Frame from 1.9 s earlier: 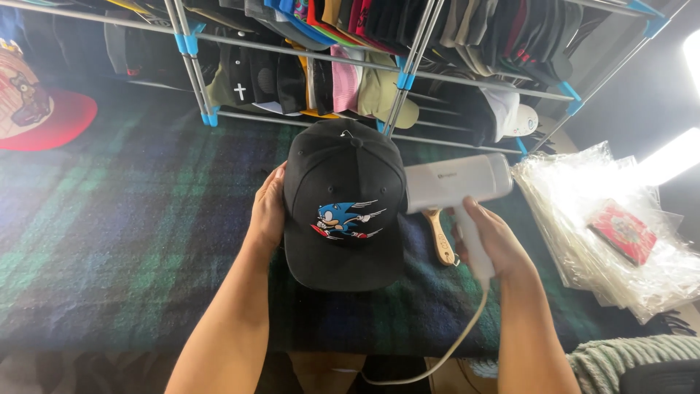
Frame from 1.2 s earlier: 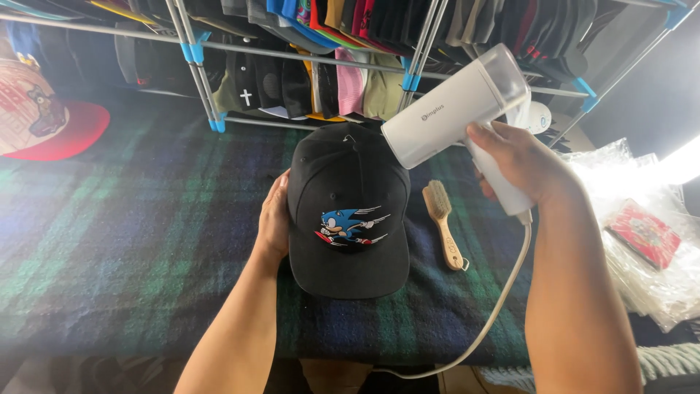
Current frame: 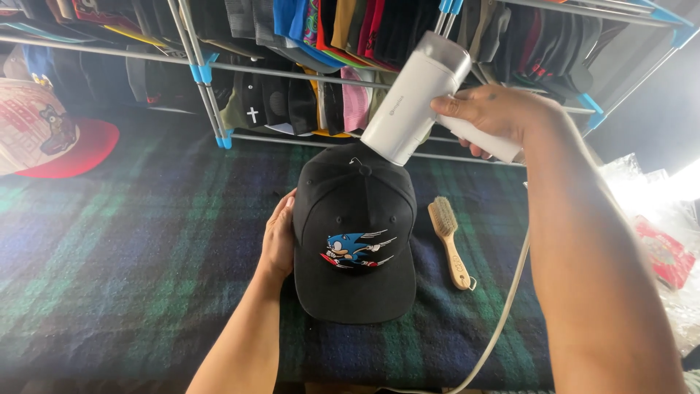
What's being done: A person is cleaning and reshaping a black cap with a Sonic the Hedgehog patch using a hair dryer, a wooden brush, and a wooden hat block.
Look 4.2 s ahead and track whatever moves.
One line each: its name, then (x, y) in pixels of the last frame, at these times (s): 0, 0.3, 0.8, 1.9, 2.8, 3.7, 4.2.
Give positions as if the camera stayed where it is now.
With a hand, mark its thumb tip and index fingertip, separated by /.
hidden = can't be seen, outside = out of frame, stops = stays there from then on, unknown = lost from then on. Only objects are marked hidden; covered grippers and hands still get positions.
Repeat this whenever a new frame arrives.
white handheld steamer (hair dryer): (421, 102) (435, 157) (480, 237) (480, 229) (467, 146) (482, 190) (470, 255)
right hand: (429, 102)/(451, 127) (447, 158)/(451, 187) (485, 258)/(470, 259) (489, 245)/(471, 261) (484, 169)/(486, 182) (488, 206)/(479, 213) (481, 273)/(468, 286)

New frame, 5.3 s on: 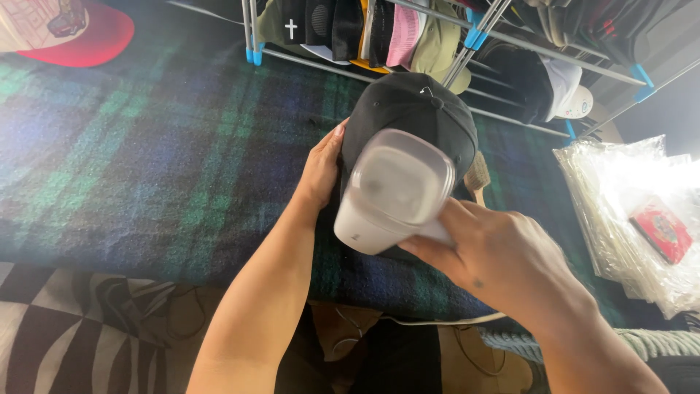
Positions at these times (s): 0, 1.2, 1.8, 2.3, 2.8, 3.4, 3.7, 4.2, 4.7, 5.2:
black Sonic cap: (409, 137) (405, 164) (411, 145) (399, 156) (404, 165) stops
white handheld steamer (hair dryer): (392, 195) (518, 207) (329, 159) (499, 218) (542, 49) (494, 114) (510, 157) (539, 183) (487, 148) (552, 147)
left hand: (341, 126)/(354, 118) (343, 126)/(358, 120) (339, 143)/(343, 137) (341, 129)/(353, 120) (345, 124)/(356, 115) (343, 124)/(350, 113) (339, 125)/(347, 114) (341, 126)/(350, 117) (342, 125)/(350, 115) (344, 124)/(356, 116)
right hand: (410, 246)/(425, 215) (531, 243)/(535, 251) (359, 205)/(381, 177) (495, 269)/(512, 252) (554, 79)/(549, 78) (506, 115)/(495, 143) (518, 163)/(499, 182) (544, 204)/(517, 210) (490, 151)/(477, 175) (568, 186)/(561, 166)

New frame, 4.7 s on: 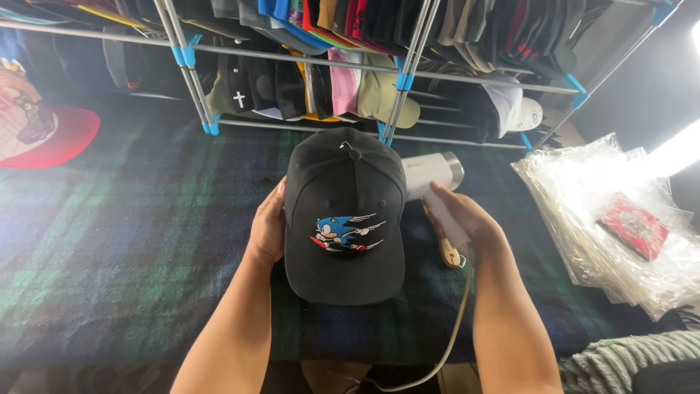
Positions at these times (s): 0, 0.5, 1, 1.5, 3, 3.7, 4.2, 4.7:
black Sonic cap: (345, 216) (345, 214) (347, 215) (349, 215) (349, 215) (361, 213) (355, 216) (353, 215)
white handheld steamer (hair dryer): (432, 181) (458, 184) (407, 82) (468, 162) (249, 100) (214, 263) (191, 193) (227, 181)
left hand: (285, 185)/(295, 172) (284, 184)/(300, 173) (285, 184)/(298, 168) (261, 182)/(271, 168) (268, 136)/(251, 124) (257, 269)/(259, 273) (223, 218)/(221, 226) (235, 192)/(229, 210)
right hand: (434, 183)/(429, 207) (483, 217)/(483, 194) (427, 87)/(444, 112) (473, 176)/(485, 185) (408, 191)/(408, 171) (417, 188)/(419, 170) (410, 191)/(410, 172) (407, 191)/(408, 172)

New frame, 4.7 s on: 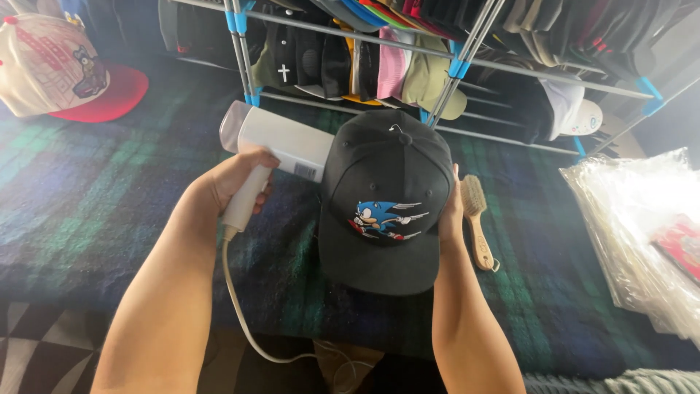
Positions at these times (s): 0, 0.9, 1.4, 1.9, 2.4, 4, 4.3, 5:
black Sonic cap: (385, 201) (400, 209) (400, 209) (388, 213) (378, 210) (384, 212) stops
white handheld steamer (hair dryer): (273, 148) (585, 309) (555, 201) (543, 203) stops
wooden brush: (478, 221) (478, 221) (478, 221) (479, 223) (521, 212) (478, 133) (470, 178) (489, 217)
left hand: (276, 162)/(267, 180) (537, 368)/(529, 329) (313, 293)/(313, 282) (326, 244)/(316, 227) (331, 253)/(330, 241) stops
right hand: (446, 183)/(449, 163) (505, 346)/(526, 312) (541, 233)/(553, 214) (472, 229)/(493, 221) (525, 221)/(544, 210) (494, 151)/(485, 135) (468, 190)/(466, 181) (472, 234)/(482, 211)

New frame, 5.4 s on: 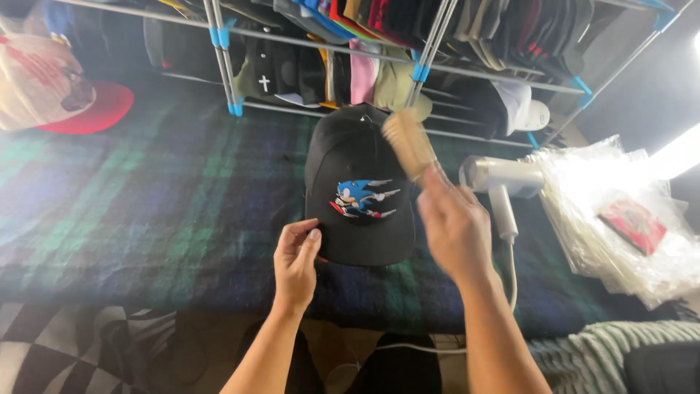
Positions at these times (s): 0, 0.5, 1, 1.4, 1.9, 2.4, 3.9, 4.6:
wooden brush: (413, 153) (338, 215) (326, 232) (376, 243) (333, 259) (405, 242) (463, 157) (313, 182)
left hand: (317, 232)/(317, 223) (303, 230)/(303, 216) (241, 235)/(285, 219) (298, 231)/(304, 217) (296, 233)/(312, 221) (303, 235)/(316, 222) (311, 234)/(320, 222) (311, 209)/(317, 218)
right hand: (429, 202)/(432, 190) (373, 247)/(360, 219) (365, 255)/(355, 239) (413, 267)/(406, 246) (377, 279)/(363, 262) (444, 255)/(443, 243) (475, 168)/(478, 162) (405, 221)/(405, 220)

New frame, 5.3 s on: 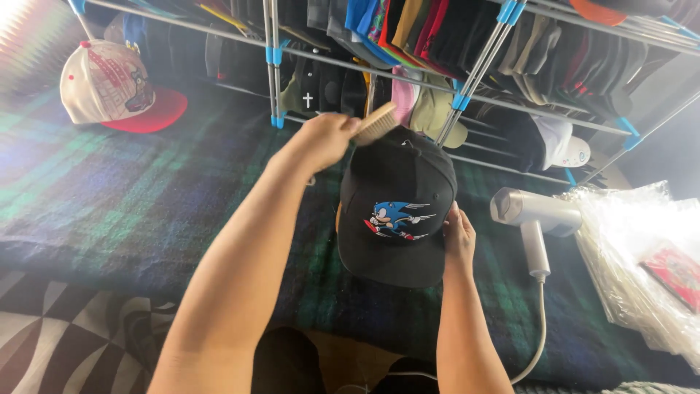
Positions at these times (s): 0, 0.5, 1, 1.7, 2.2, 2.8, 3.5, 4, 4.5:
black Sonic cap: (396, 206) (394, 203) (393, 201) (412, 172) (463, 199) (412, 164) (400, 176) stops
wooden brush: (366, 130) (264, 183) (251, 196) (251, 196) (251, 196) (251, 196) (251, 196) (251, 196) (250, 187)
left hand: (357, 131)/(349, 140) (262, 194)/(253, 208) (332, 208)/(323, 204) (352, 193)/(344, 171) (310, 241)/(310, 217) (363, 118)/(364, 122) (345, 143)/(331, 138) (387, 233)/(344, 160) (252, 200)/(231, 190)
right hand: (452, 209)/(439, 212) (451, 210)/(441, 213) (441, 220)/(440, 203) (469, 204)/(470, 175) (596, 168)/(621, 138) (462, 155)/(469, 133) (455, 176)/(456, 165) (390, 234)/(468, 175) (495, 209)/(476, 197)

